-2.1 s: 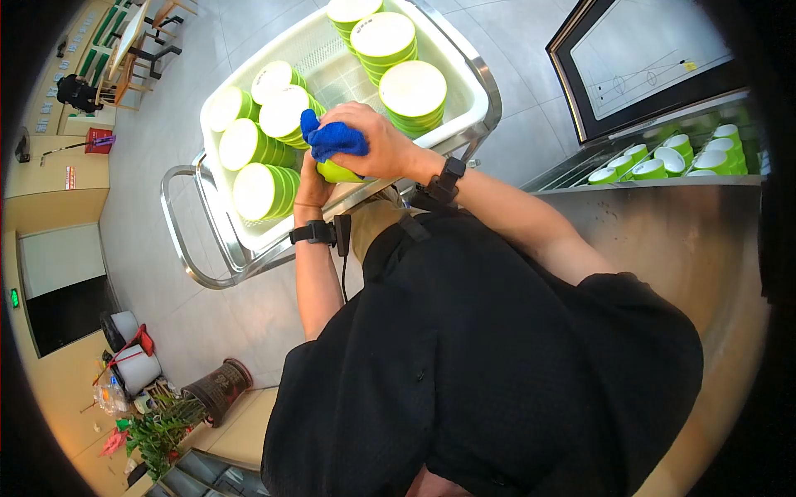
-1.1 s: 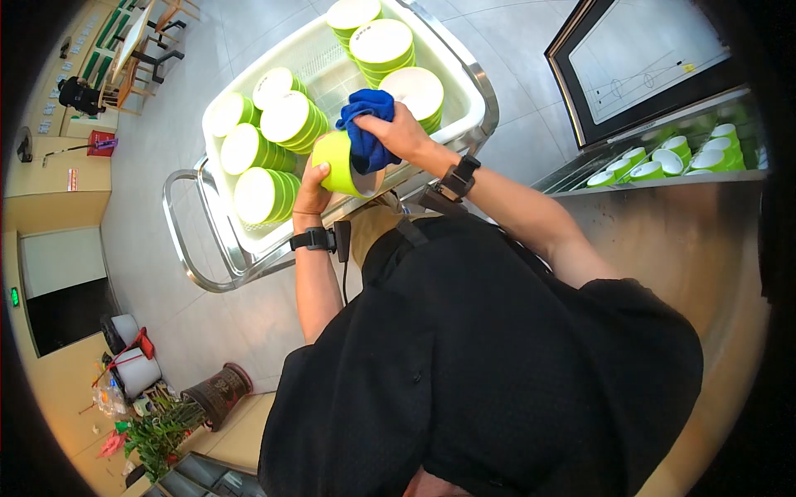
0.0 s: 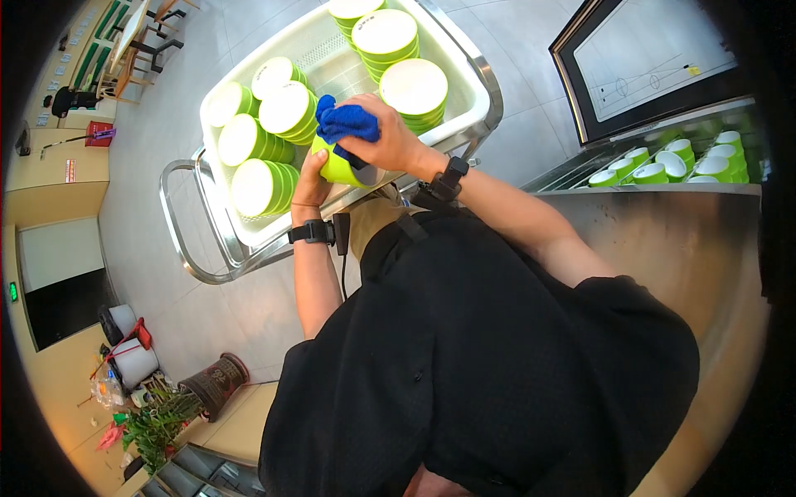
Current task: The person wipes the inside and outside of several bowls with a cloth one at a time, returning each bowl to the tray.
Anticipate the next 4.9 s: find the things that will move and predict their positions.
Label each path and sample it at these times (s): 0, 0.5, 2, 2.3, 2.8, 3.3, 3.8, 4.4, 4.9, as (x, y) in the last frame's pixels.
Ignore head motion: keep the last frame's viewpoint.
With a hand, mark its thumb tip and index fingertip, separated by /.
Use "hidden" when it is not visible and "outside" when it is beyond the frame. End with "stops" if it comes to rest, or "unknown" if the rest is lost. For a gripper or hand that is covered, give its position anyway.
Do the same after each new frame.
blue cloth: (345, 124) (326, 144) (337, 129) (369, 114) (372, 126) (366, 126) (389, 108) (341, 146) (367, 115)
green bowl with white interior: (346, 160) (339, 169) (343, 162) (347, 153) (344, 152) (339, 155) (319, 143) (328, 145) (329, 146)
left hand: (319, 149)/(336, 130) (321, 152)/(330, 131) (323, 154)/(335, 126) (321, 152)/(334, 127) (317, 149)/(336, 130) (304, 142)/(332, 121) (278, 145)/(308, 124) (292, 137)/(321, 123) (291, 136)/(321, 123)
right hand: (342, 142)/(338, 119) (338, 154)/(327, 129) (342, 142)/(340, 116) (356, 120)/(356, 101) (362, 137)/(371, 100) (355, 139)/(365, 107) (372, 111)/(385, 98) (349, 157)/(332, 139) (358, 120)/(360, 110)

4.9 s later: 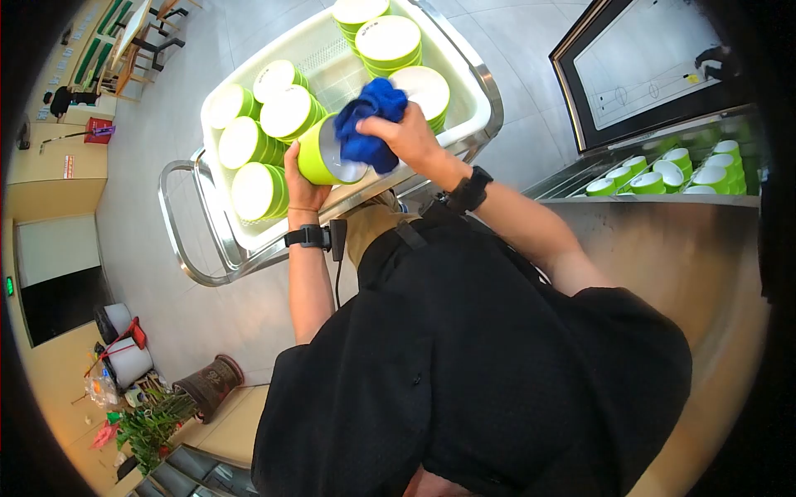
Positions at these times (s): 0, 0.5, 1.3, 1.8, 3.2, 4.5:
blue cloth: (371, 122) (351, 127) (352, 144) (375, 105) (355, 165) (314, 153)
green bowl with white interior: (331, 152) (336, 154) (341, 150) (342, 155) (341, 156) (330, 169)
right hand: (362, 127)/(363, 116) (368, 148)/(347, 128) (375, 158)/(358, 143) (380, 93)/(368, 87) (366, 173)/(346, 160) (326, 165)/(313, 143)

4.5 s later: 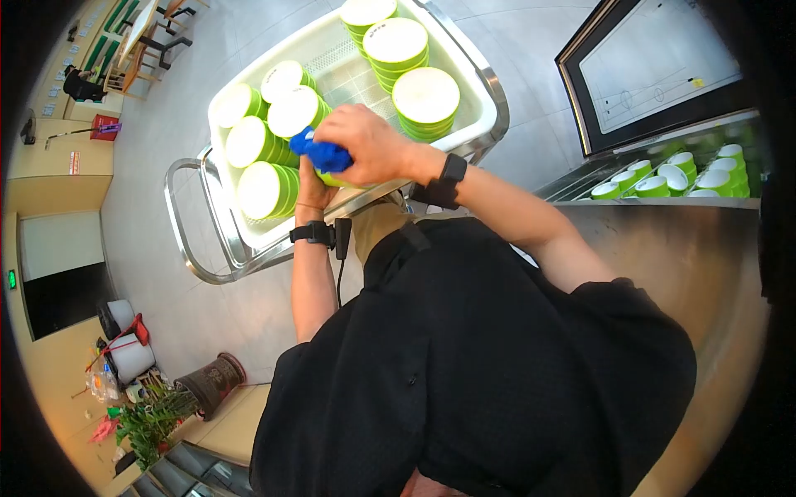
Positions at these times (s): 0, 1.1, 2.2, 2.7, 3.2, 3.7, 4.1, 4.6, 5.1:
blue cloth: (321, 152) (357, 120) (352, 128) (351, 125) (356, 167) (375, 174) (360, 168) (373, 156) (363, 190)
green bowl with white interior: (336, 169) (349, 162) (344, 167) (345, 163) (348, 157) (348, 158) (346, 155) (344, 155) (347, 164)
left hand: (306, 143)/(332, 132) (311, 143)/(337, 134) (310, 145)/(336, 137) (308, 144)/(335, 135) (312, 144)/(339, 133) (311, 144)/(339, 134) (309, 144)/(336, 135) (311, 144)/(338, 133) (314, 148)/(348, 130)
right hand: (332, 164)/(320, 142) (353, 126)/(349, 112) (349, 143)/(351, 120) (353, 139)/(348, 115) (350, 175)/(352, 159) (383, 185)/(371, 174) (372, 177)/(358, 167) (361, 154)/(354, 149) (370, 186)/(368, 179)

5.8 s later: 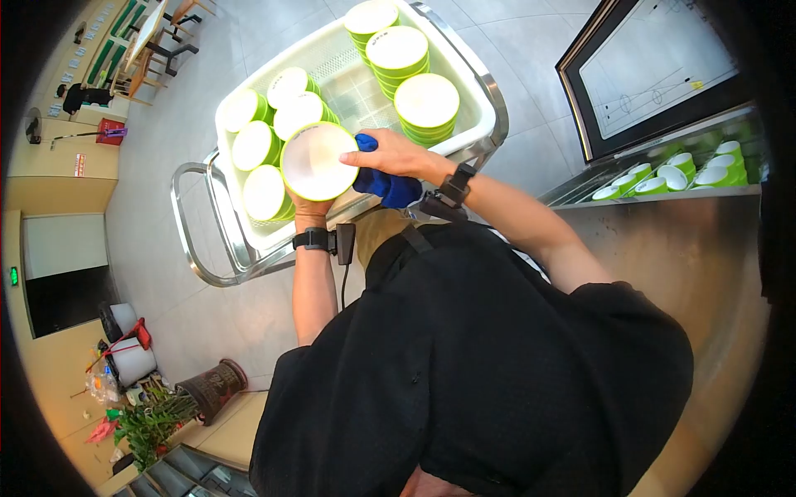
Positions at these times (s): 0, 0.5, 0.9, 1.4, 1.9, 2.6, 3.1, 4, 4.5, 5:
blue cloth: (383, 181) (381, 174) (382, 172) (378, 166) (380, 168) (380, 171) (380, 169) (368, 164) (368, 167) (360, 147)
green bowl with white interior: (320, 163) (333, 148) (340, 154) (325, 158) (274, 64) (278, 80) stops
left hand: (289, 163)/(313, 142) (301, 153)/(289, 145) (355, 175)/(319, 118) (339, 176)/(308, 125) (290, 67)/(248, 46) (296, 93)/(283, 80) (354, 173)/(349, 164) (338, 161)/(331, 156) (329, 156)/(327, 157) (433, 130)/(390, 67)
right hand: (347, 159)/(359, 156) (357, 146)/(371, 154) (355, 155)/(366, 159) (360, 136)/(364, 147) (362, 137)/(370, 146) (358, 141)/(367, 153) (359, 139)/(368, 151) (351, 150)/(355, 113) (353, 142)/(363, 131) (363, 145)/(364, 132)

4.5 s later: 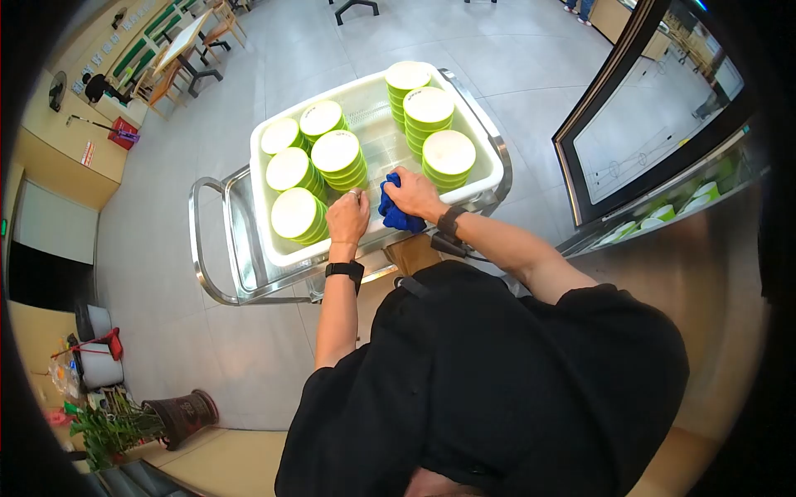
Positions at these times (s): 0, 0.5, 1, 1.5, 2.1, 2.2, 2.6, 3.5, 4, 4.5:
blue cloth: (397, 207) (388, 192) (392, 200) (415, 182) (415, 205) (416, 199) (361, 162) (386, 175) (370, 165) (372, 183)
green bowl with white interior: (449, 153) (449, 153) (452, 152) (362, 158) (373, 177) (371, 175) (366, 186) (370, 179) (391, 199) (393, 199)
left hand: (365, 193)/(361, 194) (459, 180)/(429, 124) (469, 175)/(444, 118) (396, 175)/(322, 138) (329, 173)/(356, 157) (330, 173)/(362, 156) (337, 171)/(362, 158) (341, 171)/(363, 161) (368, 179)/(375, 166) (373, 187)/(380, 172)
right hand: (389, 183)/(395, 176) (391, 190)/(392, 179) (392, 191)/(396, 183) (409, 150)/(400, 157) (387, 173)/(384, 164) (386, 162)/(390, 156) (384, 182)/(366, 168) (385, 159)/(374, 158) (373, 170)/(369, 152) (382, 186)/(371, 168)

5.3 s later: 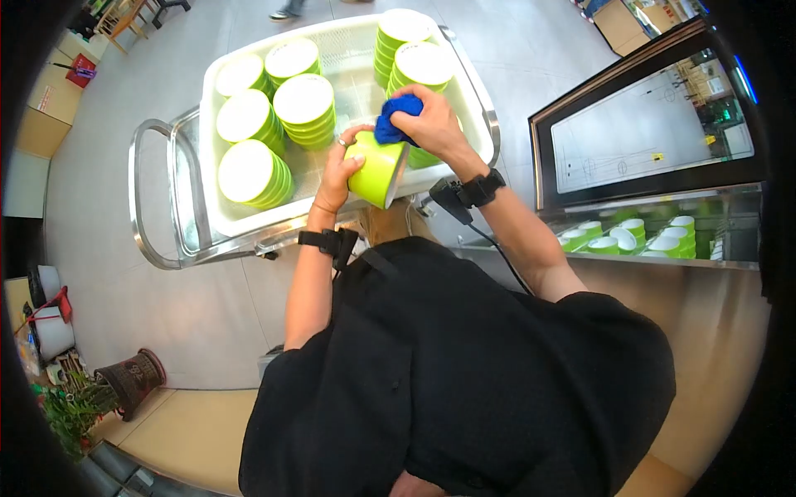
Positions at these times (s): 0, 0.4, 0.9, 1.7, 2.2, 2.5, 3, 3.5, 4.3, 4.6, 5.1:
blue cloth: (398, 119) (390, 114) (386, 113) (363, 129) (394, 124) (354, 144) (406, 121) (370, 117) (401, 131) (356, 135) (406, 119)
green bowl with white interior: (376, 170) (376, 166) (374, 169) (376, 174) (377, 165) (387, 174) (363, 146) (355, 148) (350, 138) (336, 135) (353, 140)
left hand: (359, 155)/(372, 129) (358, 153)/(367, 127) (356, 150)/(367, 127) (352, 146)/(357, 126) (356, 150)/(370, 127) (353, 145)/(355, 128) (331, 136)/(350, 121) (320, 136)/(341, 122) (321, 132)/(337, 118) (333, 134)/(332, 121) (309, 134)/(336, 119)
right hand: (395, 118)/(396, 100) (384, 115)/(386, 91) (380, 121)/(385, 90) (362, 139)/(355, 102) (390, 118)/(384, 119) (354, 142)/(343, 109) (403, 111)/(408, 106) (380, 148)/(367, 133) (423, 107)/(392, 101) (368, 165)/(356, 131) (403, 147)/(403, 116)

